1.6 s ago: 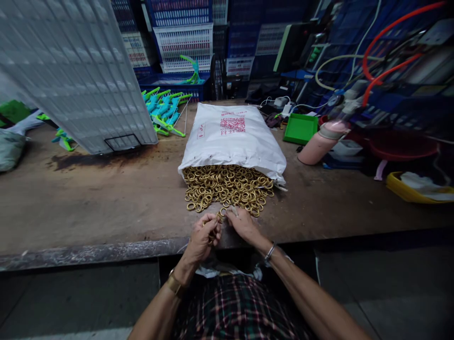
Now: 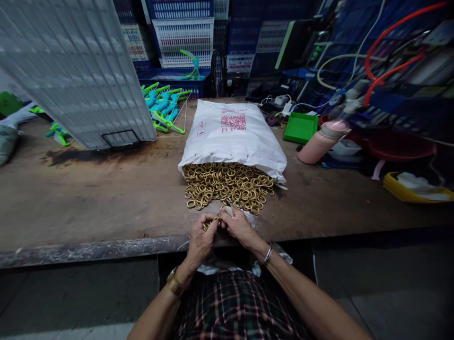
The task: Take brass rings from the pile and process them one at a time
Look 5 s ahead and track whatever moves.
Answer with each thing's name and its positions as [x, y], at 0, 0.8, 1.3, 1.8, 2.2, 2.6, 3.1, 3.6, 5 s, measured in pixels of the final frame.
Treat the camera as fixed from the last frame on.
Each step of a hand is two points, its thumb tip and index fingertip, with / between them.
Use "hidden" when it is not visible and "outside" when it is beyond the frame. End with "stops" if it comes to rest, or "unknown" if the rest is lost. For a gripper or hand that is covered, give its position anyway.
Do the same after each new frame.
small white-handled knife: [230, 212] [231, 211] [232, 211] [233, 214] [222, 222] [222, 222] [222, 222] [228, 216] [228, 220]
bunch of brass rings: [206, 226] [214, 227] [211, 234] [209, 234] [209, 233] [209, 233] [208, 233] [208, 234] [206, 228]
left hand: [219, 220]/[218, 224] [219, 216]/[216, 222] [219, 218]/[215, 220] [217, 219]/[212, 219] [217, 219]/[211, 218] [216, 219]/[211, 218] [216, 219]/[210, 218] [215, 220]/[209, 218] [216, 220]/[213, 222]
right hand: [220, 212]/[222, 218] [221, 213]/[219, 215] [221, 214]/[221, 219] [224, 213]/[222, 217] [229, 226]/[220, 222] [230, 226]/[221, 219] [231, 227]/[222, 220] [234, 220]/[228, 217] [220, 218]/[220, 224]

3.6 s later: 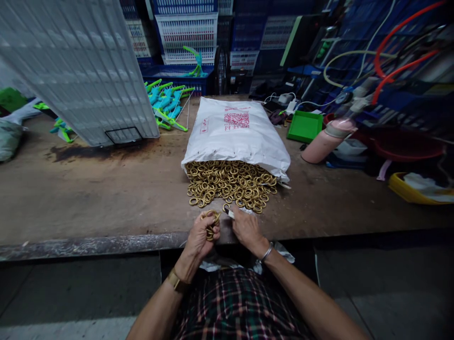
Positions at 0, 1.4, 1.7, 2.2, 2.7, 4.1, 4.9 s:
bunch of brass rings: [211, 230] [209, 225] [210, 226] [209, 224] [210, 225] [207, 239] hidden
brass ring: hidden [219, 219] [221, 221] [223, 218] [222, 220] [217, 230] hidden
left hand: [218, 217]/[212, 215] [219, 217]/[216, 219] [223, 218]/[219, 222] [222, 220]/[218, 223] [223, 222]/[219, 226] [218, 239]/[217, 247] unknown
right hand: [237, 218]/[231, 214] [223, 215]/[223, 221] [224, 213]/[226, 222] [229, 215]/[227, 220] [233, 227]/[226, 223] [225, 220]/[223, 222] [235, 216]/[227, 205]

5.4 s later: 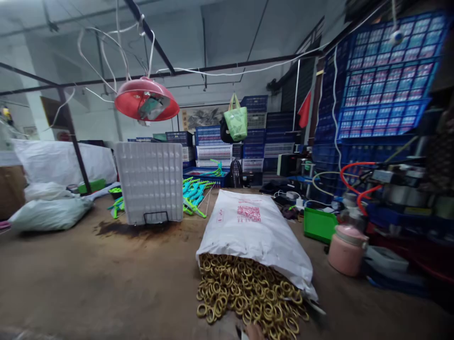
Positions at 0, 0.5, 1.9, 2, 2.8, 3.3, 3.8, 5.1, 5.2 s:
small white-handled knife: outside outside outside outside outside [263, 333] [267, 330] outside outside

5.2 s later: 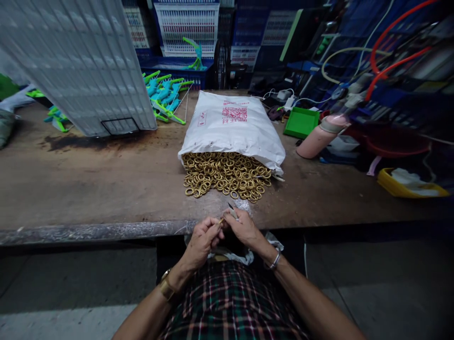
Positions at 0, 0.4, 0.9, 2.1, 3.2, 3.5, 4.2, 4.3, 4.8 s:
small white-handled knife: [233, 212] [226, 226] [229, 226] [236, 200] [230, 211] [229, 210] [222, 220] [222, 221] [224, 215]
brass ring: [222, 222] [220, 226] [223, 225] [210, 234] hidden hidden hidden hidden hidden
left hand: [220, 223]/[221, 231] [221, 224]/[220, 230] [224, 226]/[222, 235] [217, 214]/[216, 218] [219, 222]/[221, 224] [219, 218]/[220, 227] [217, 216]/[215, 223] stops
right hand: [225, 213]/[225, 222] [231, 230]/[224, 230] [231, 231]/[225, 230] [235, 202]/[234, 198] [221, 213]/[223, 222] [220, 214]/[223, 221] [228, 227]/[220, 224] [228, 226]/[220, 223] [228, 219]/[222, 218]

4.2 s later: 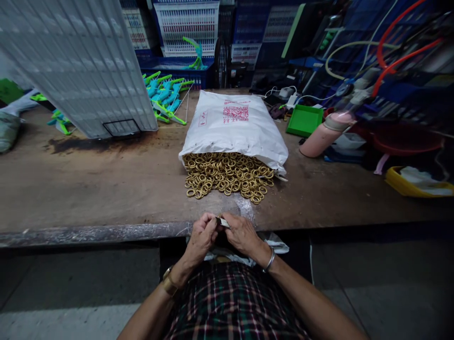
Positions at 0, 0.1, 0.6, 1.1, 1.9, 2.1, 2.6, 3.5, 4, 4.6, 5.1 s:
small white-handled knife: [223, 222] [223, 222] [225, 217] [220, 220] [205, 191] [205, 191] [232, 195] [233, 205] [226, 217] [218, 197] [217, 194]
brass ring: [218, 221] [218, 221] [219, 215] [214, 216] [195, 235] [193, 235] hidden hidden hidden hidden hidden
brass ring: hidden hidden hidden hidden hidden hidden [219, 202] [223, 215] [223, 213] [211, 235] [204, 231]
left hand: [218, 218]/[217, 224] [218, 217]/[216, 224] [218, 216]/[217, 224] [216, 215]/[213, 222] [200, 216]/[201, 218] [196, 216]/[199, 220] [210, 208]/[209, 208] [224, 213]/[223, 221] [222, 211]/[220, 220] [216, 213]/[220, 223] [207, 212]/[211, 216]
right hand: [230, 228]/[222, 225] [230, 227]/[222, 224] [229, 221]/[224, 220] [225, 223]/[220, 221] [206, 193]/[202, 183] [209, 193]/[203, 188] [221, 196]/[221, 199] [224, 206]/[227, 213] [230, 221]/[223, 219] [223, 201]/[218, 195] [220, 195]/[217, 192]

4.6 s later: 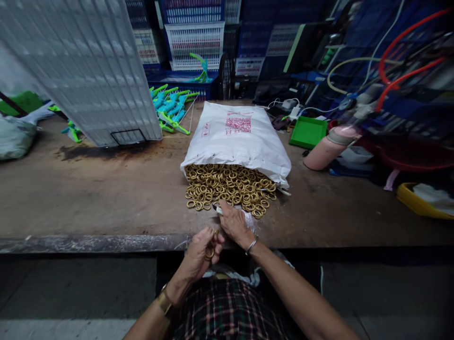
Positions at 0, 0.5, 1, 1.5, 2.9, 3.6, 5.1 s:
small white-handled knife: [219, 210] [218, 207] [223, 223] [229, 227] [215, 252] [237, 226] [226, 196]
brass ring: [209, 252] [202, 247] hidden hidden hidden hidden hidden
brass ring: hidden hidden [214, 222] [217, 235] [207, 252] [211, 253] hidden
left hand: [214, 229]/[219, 238] [206, 226]/[210, 230] [208, 217]/[212, 224] [219, 234]/[218, 239] [201, 254]/[202, 259] [206, 259]/[210, 267] unknown
right hand: [223, 214]/[218, 208] [220, 207]/[217, 204] [217, 222]/[216, 223] [218, 227]/[220, 233] [218, 259]/[210, 257] [239, 230]/[235, 229] [224, 200]/[224, 201]

